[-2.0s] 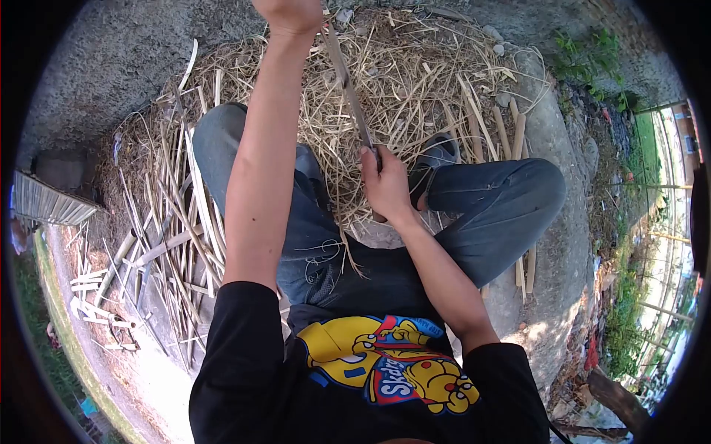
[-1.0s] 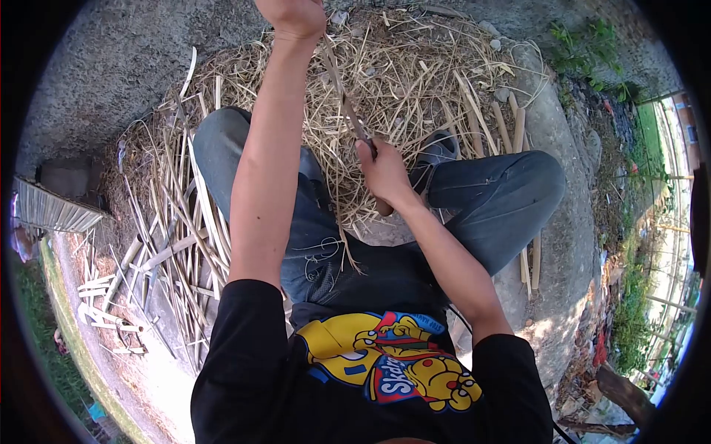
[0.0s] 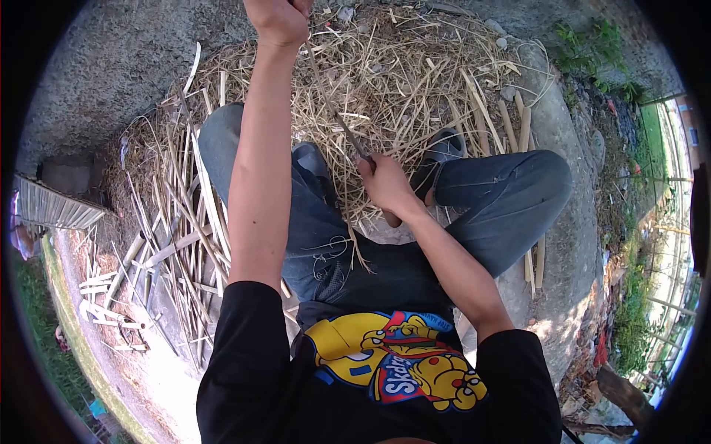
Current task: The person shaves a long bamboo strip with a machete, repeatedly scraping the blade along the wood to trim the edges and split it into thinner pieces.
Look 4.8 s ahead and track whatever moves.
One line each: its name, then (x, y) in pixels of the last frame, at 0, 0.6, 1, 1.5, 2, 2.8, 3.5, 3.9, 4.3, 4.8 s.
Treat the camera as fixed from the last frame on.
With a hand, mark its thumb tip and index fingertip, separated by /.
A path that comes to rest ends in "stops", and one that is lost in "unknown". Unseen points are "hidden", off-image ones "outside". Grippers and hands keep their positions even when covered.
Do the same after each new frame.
steel machete with wooden handle: (349, 134) (347, 126) (335, 88) (271, 91) (256, 115) (449, 66) (486, 57) (496, 72) (463, 59) (267, 135)
long pale bamboo strip: (309, 44) (306, 46) (192, 35) (215, 150) (216, 171) (218, 142) (269, 138) (282, 122) (303, 151) (287, 131)
left hand: outside outside (127, 59)/(213, 44) (80, 290)/(102, 254) (95, 321)/(114, 297) (105, 336)/(110, 322) (118, 270)/(130, 256) (243, 202)/(234, 192) (275, 188)/(264, 186) (273, 168)/(272, 170)
right hand: (361, 153)/(370, 161) (363, 148)/(368, 152) (358, 143)/(366, 141) (321, 155)/(334, 129) (311, 175)/(321, 141) (432, 102)/(431, 102) (423, 63)/(447, 59) (429, 67)/(458, 64) (421, 86)/(430, 79) (341, 186)/(351, 142)

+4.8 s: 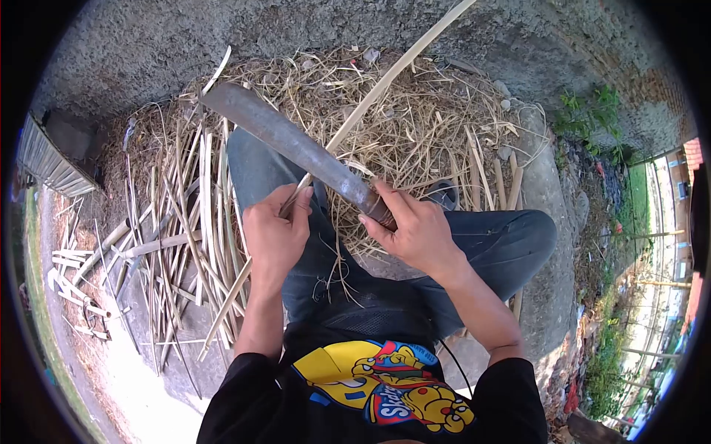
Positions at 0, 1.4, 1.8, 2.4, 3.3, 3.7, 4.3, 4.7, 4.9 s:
steel machete with wooden handle: (307, 154) (434, 68) (523, 87) (380, 107) (382, 110) (554, 110) (350, 136) (526, 90) (573, 119)
long pale bamboo strip: (324, 155) (335, 163) (321, 168) (345, 161) (360, 160) (294, 172) (349, 163) (309, 151) (273, 141)
left hand: (305, 187)/(301, 188) (291, 210)/(285, 210) (264, 228)/(259, 227) (280, 217)/(274, 213) (283, 214)/(278, 207) (217, 238)/(215, 234) (280, 197)/(290, 180) (221, 204)/(221, 198) (192, 213)/(193, 204)
right hand: (365, 215)/(381, 179) (467, 117)/(483, 124) (527, 99)/(515, 125) (448, 148)/(469, 144) (442, 166)/(459, 170) (547, 112)/(538, 135) (405, 189)/(424, 182) (525, 124)/(525, 143) (568, 127)/(555, 149)

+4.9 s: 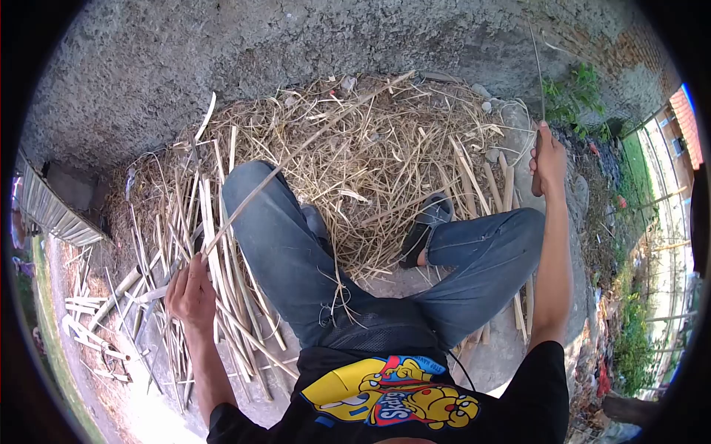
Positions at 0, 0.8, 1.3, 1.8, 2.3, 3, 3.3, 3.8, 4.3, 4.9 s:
steel machete with wooden handle: (543, 109) (459, 131) (466, 137) (464, 117) (423, 113) (314, 179) (376, 115) (292, 210) (296, 187) (274, 204)
long pale bamboo strip: (261, 185) (196, 107) (355, 205) (379, 193) (384, 175) (320, 180) (316, 199) (343, 174) (323, 177) (328, 165)
left hand: (198, 257)/(197, 249) (134, 178)/(153, 147) (317, 222)/(347, 221) (296, 247)/(289, 248) (314, 288)/(288, 261) (285, 252)/(284, 244) (279, 260)/(281, 264) (292, 251)/(297, 257) (284, 248)/(290, 251) (287, 232)/(289, 241)
right hand: (540, 118)/(532, 142) (460, 168)/(459, 188) (408, 167)/(413, 164) (410, 161)/(415, 159) (399, 158)/(410, 159) (353, 228)/(383, 222) (394, 158)/(417, 166) (357, 227)/(380, 196) (355, 209)/(378, 182) (333, 221)/(359, 193)

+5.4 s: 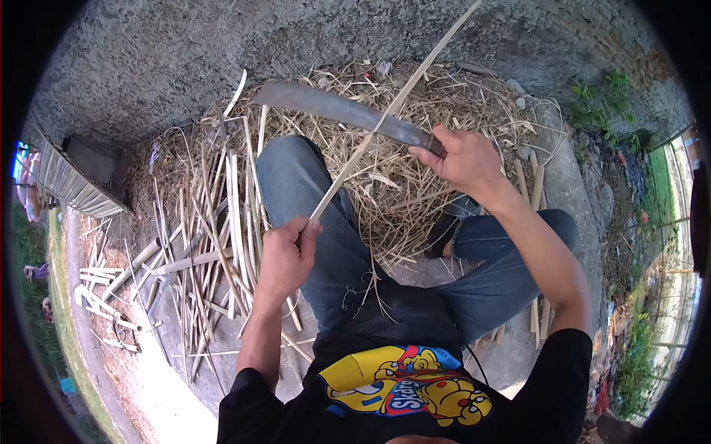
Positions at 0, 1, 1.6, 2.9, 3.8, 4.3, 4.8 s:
steel machete with wooden handle: (372, 120) (549, 92) (428, 105) (344, 144) (497, 81) (343, 142) (512, 79)
long pale bamboo strip: (358, 153) (313, 166) (330, 174) (321, 187) (316, 178) (318, 168) (310, 178)
left hand: (316, 218)/(319, 225) (235, 285)/(239, 293) (253, 243)/(251, 243) (284, 218)/(277, 229) (253, 248)/(245, 275) (255, 244)/(247, 269) (241, 254)/(235, 279)
right hand: (406, 156)/(436, 146) (547, 98)/(549, 122) (448, 133)/(463, 151) (384, 187)/(408, 184) (497, 96)/(490, 115) (397, 157)/(420, 146) (514, 86)/(503, 110)

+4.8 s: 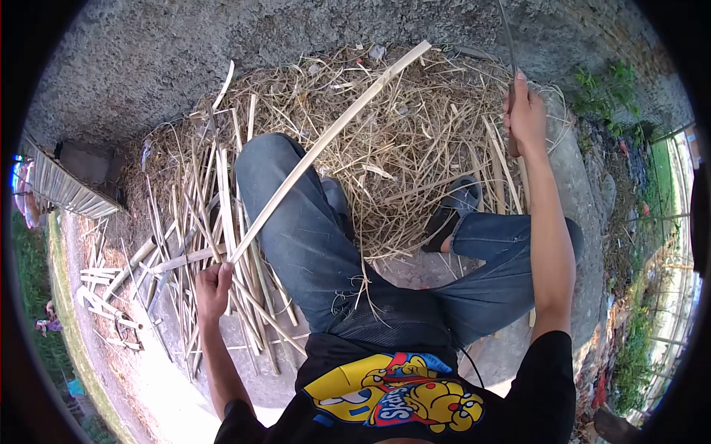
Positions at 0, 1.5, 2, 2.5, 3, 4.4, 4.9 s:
steel machete with wooden handle: (515, 67) (298, 164) (282, 183) (310, 141) (469, 66) (548, 89) (445, 65)
long pale bamboo strip: (295, 175) (293, 187) (280, 216) (295, 200) (265, 186) (296, 180) (312, 169)
left hand: (226, 259)/(222, 284) (268, 229)/(266, 230) (242, 280)/(243, 295) (254, 253)/(256, 275) (219, 289)/(226, 310) (238, 289)/(236, 311) (257, 260)/(250, 274)
right hand: (518, 74)/(505, 100) (349, 196)/(369, 184) (335, 222)/(356, 198) (349, 184)/(371, 171) (468, 83)/(475, 99) (538, 88)/(525, 106) (459, 101)/(465, 121)

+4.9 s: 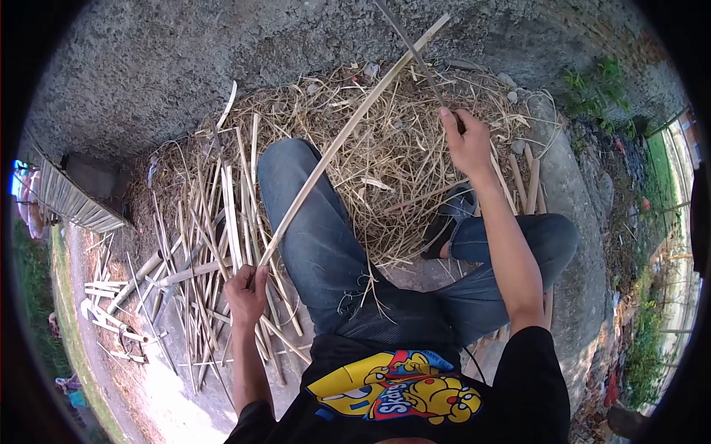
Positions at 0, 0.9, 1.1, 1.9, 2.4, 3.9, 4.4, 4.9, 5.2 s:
steel machete with wooden handle: (428, 78) (300, 198) (352, 126) (463, 96) (422, 106) (401, 124) (397, 127) (322, 172) (329, 159)
long pale bamboo strip: (313, 179) (305, 195) (302, 192) (304, 175) (301, 189) (297, 200) (299, 199) (304, 194) (279, 212)
left hand: (264, 264)/(256, 277) (265, 252)/(258, 262) (255, 267)/(248, 276) (240, 274)/(240, 287) (233, 276)/(230, 286) (247, 265)/(249, 289) (247, 247)/(235, 275) (262, 228)/(253, 256) (248, 262)/(243, 251)
right hand: (441, 109)/(450, 127) (347, 216)/(366, 200) (387, 157)/(406, 159) (466, 111)/(463, 133) (435, 129)/(449, 139) (422, 134)/(412, 142) (399, 143)/(404, 163) (349, 189)/(364, 203) (349, 187)/(363, 200)

